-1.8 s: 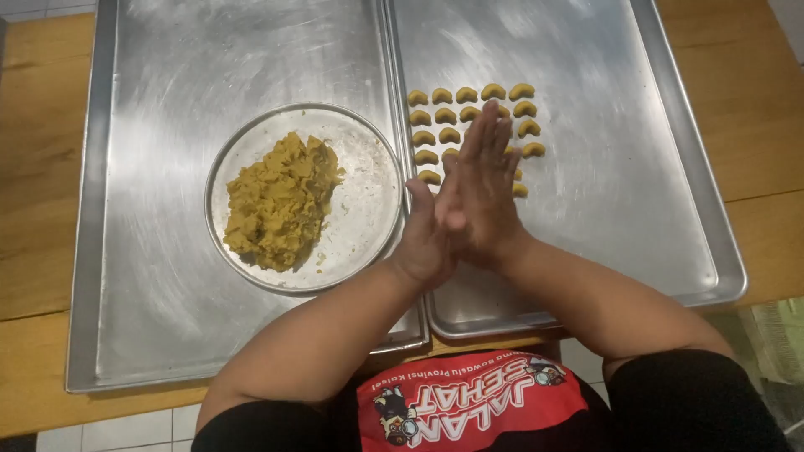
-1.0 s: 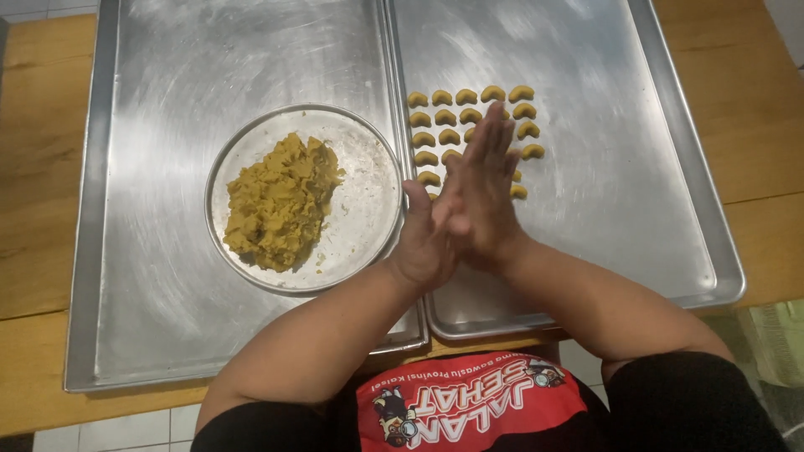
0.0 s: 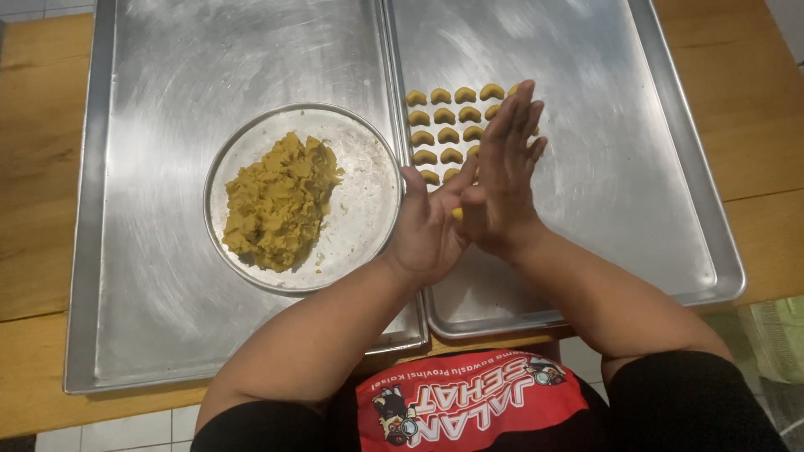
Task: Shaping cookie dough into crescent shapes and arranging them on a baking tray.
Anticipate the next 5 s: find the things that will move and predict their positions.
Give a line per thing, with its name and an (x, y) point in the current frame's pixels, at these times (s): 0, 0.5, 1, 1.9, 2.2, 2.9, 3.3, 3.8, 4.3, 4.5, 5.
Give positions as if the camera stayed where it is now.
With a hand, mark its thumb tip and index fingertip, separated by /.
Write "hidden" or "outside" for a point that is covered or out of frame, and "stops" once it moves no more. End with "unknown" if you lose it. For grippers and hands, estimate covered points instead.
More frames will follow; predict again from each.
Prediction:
small yellow dough piece: (459, 213) (423, 196) (427, 194) (478, 162) (547, 156) (533, 170) stops
left hand: (394, 166)/(490, 155) (347, 156)/(426, 139) (350, 158)/(408, 136) (433, 166)/(440, 137) (507, 221)/(513, 200) (517, 230)/(513, 208) (517, 229)/(511, 206) (456, 173)/(461, 140) (248, 142)/(254, 115) (267, 142)/(268, 122) (282, 145)/(289, 128)
right hand: (468, 206)/(511, 98) (424, 205)/(433, 163) (426, 205)/(424, 184) (481, 165)/(481, 145) (556, 161)/(556, 147) (535, 173)/(537, 161) (562, 166)/(560, 154) (554, 168)/(550, 156) (402, 187)/(384, 175) (342, 154)/(315, 130) (326, 167)/(324, 158)

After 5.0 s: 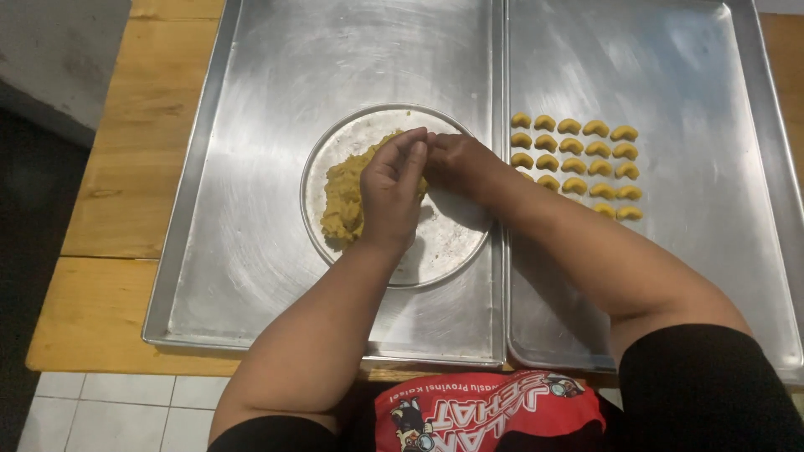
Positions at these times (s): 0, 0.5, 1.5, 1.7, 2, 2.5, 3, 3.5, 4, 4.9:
small yellow dough piece: hidden (448, 186) hidden hidden hidden hidden hidden hidden (545, 256) (541, 269)
left hand: (416, 145)/(421, 130) (427, 148)/(434, 133) (421, 176)/(511, 189) (424, 188)/(477, 203) (520, 162)/(606, 197) (534, 170)/(604, 189) (509, 180)/(585, 200) (514, 178)/(580, 194) (486, 186)/(580, 211) (499, 190)/(590, 181)
right hand: (421, 172)/(423, 162) (460, 187)/(444, 188) (444, 219)/(490, 131) (457, 333)/(462, 218) (509, 302)/(558, 174) (499, 316)/(542, 200) (502, 320)/(536, 205) (502, 317)/(535, 203) (602, 250)/(589, 153) (517, 295)/(557, 193)

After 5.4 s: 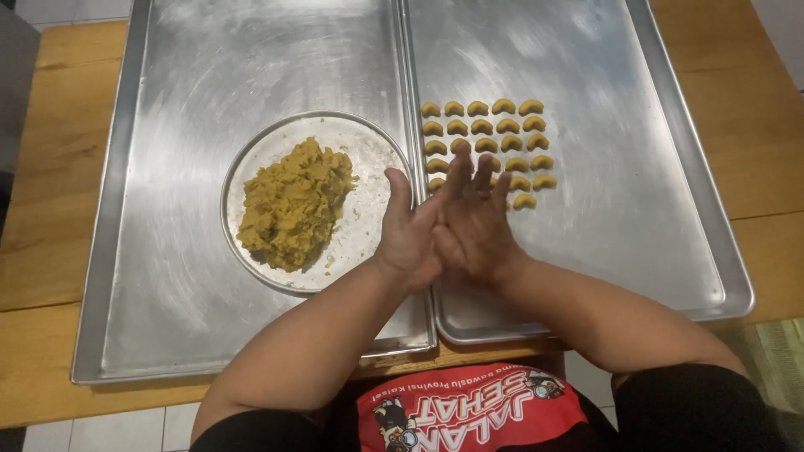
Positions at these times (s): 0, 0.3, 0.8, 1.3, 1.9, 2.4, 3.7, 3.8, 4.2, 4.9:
left hand: (380, 171)/(476, 157) (418, 172)/(465, 168) (404, 169)/(466, 170) (387, 161)/(474, 164) (376, 171)/(463, 173) (373, 169)/(471, 151) (385, 175)/(471, 171) (372, 166)/(473, 148) (389, 169)/(472, 156) (379, 173)/(473, 163)
right hand: (434, 224)/(455, 162) (426, 233)/(447, 169) (417, 267)/(431, 189) (421, 247)/(437, 167) (468, 196)/(488, 122) (455, 205)/(477, 127) (427, 294)/(442, 178) (427, 230)/(458, 160) (434, 292)/(446, 176) (444, 217)/(475, 136)

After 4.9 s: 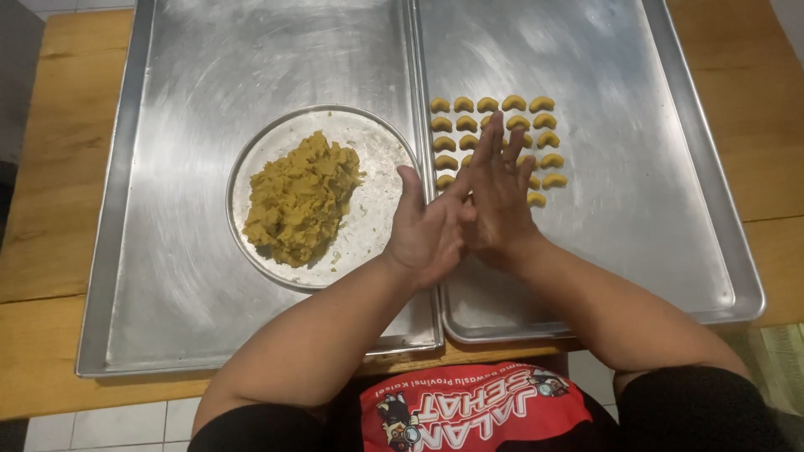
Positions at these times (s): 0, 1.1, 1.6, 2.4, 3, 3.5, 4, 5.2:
small yellow dough piece: hidden hidden hidden hidden (450, 217) (446, 204) (461, 189) (564, 200)
left hand: (387, 168)/(483, 160) (407, 172)/(501, 175) (408, 192)/(490, 160) (407, 174)/(482, 161) (383, 164)/(470, 167) (357, 163)/(444, 142) (432, 174)/(453, 145) (516, 235)/(505, 203)
right hand: (452, 213)/(484, 131) (447, 257)/(481, 143) (456, 222)/(497, 131) (434, 303)/(448, 183) (481, 171)/(484, 134) (439, 216)/(438, 192) (462, 194)/(459, 178) (569, 203)/(570, 192)

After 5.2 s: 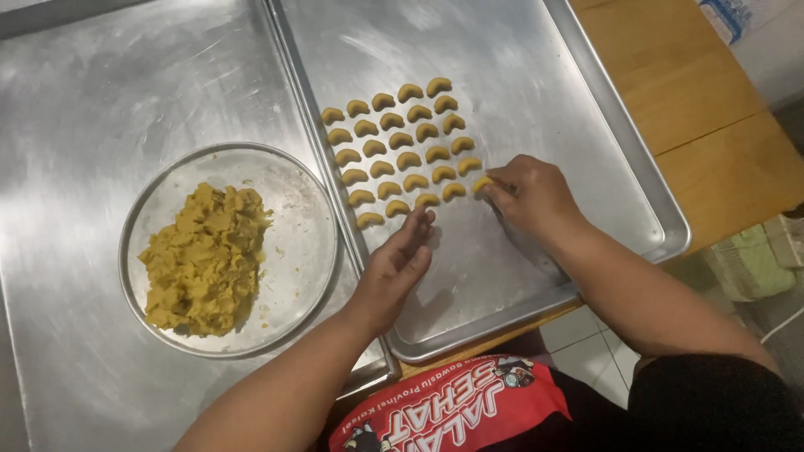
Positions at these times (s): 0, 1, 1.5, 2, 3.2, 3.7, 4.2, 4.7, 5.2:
small yellow dough piece: hidden hidden hidden hidden hidden (288, 221) (319, 233) (320, 236) (325, 239)
left hand: (431, 246)/(420, 207) (433, 249)/(418, 208) (368, 220)/(369, 181) (148, 222)/(148, 193) (173, 216)/(181, 193) (212, 212)/(249, 188) (304, 222)/(323, 195) (323, 226)/(340, 208) (297, 224)/(315, 220)
right hand: (489, 185)/(488, 173) (500, 183)/(497, 175) (497, 185)/(496, 172) (356, 242)/(340, 232) (277, 203)/(279, 203) (283, 210)/(285, 220) (330, 237)/(312, 229) (319, 247)/(307, 228) (325, 236)/(332, 228)

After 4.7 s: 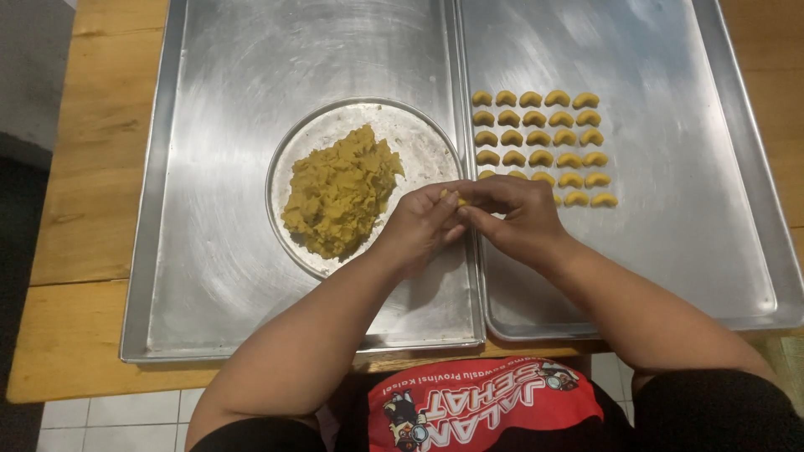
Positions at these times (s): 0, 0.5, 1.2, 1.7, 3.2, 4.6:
small yellow dough piece: (457, 200) (468, 202) (438, 207) (418, 211) hidden (495, 236)
left hand: (461, 192)/(475, 182) (436, 184)/(454, 185) (428, 170)/(444, 165) (412, 155)/(442, 155) (419, 161)/(513, 166) (415, 169)/(534, 175)
right hand: (460, 208)/(457, 187) (465, 200)/(482, 193) (442, 203)/(441, 190) (452, 200)/(450, 187) (465, 283)/(470, 175) (553, 230)/(517, 129)

